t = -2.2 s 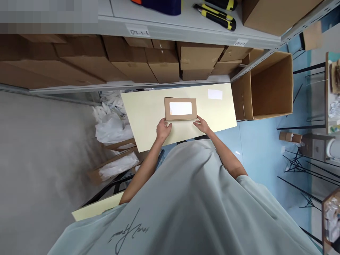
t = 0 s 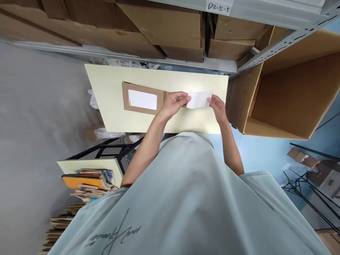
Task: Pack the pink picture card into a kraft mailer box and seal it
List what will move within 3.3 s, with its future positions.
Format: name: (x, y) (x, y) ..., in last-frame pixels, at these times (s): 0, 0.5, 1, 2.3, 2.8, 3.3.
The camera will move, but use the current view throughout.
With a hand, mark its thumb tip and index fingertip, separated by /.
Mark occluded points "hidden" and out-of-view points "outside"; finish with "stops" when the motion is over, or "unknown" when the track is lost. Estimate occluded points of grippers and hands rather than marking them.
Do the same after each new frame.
white label sticker with yellow mark: (199, 100) (200, 97) (180, 103) (190, 133) (174, 134) (167, 130)
white label sticker: hidden hidden (214, 104) (211, 130) (208, 129) (203, 104)
left hand: (191, 97)/(188, 99) (203, 107)/(197, 98) (170, 99)/(167, 105) (201, 121)/(200, 123) (190, 115)/(185, 119) (172, 111)/(171, 115)
right hand: (208, 97)/(206, 97) (200, 100)/(205, 109) (219, 103)/(223, 109) (199, 122)/(204, 125) (198, 123)/(208, 124) (192, 96)/(198, 96)

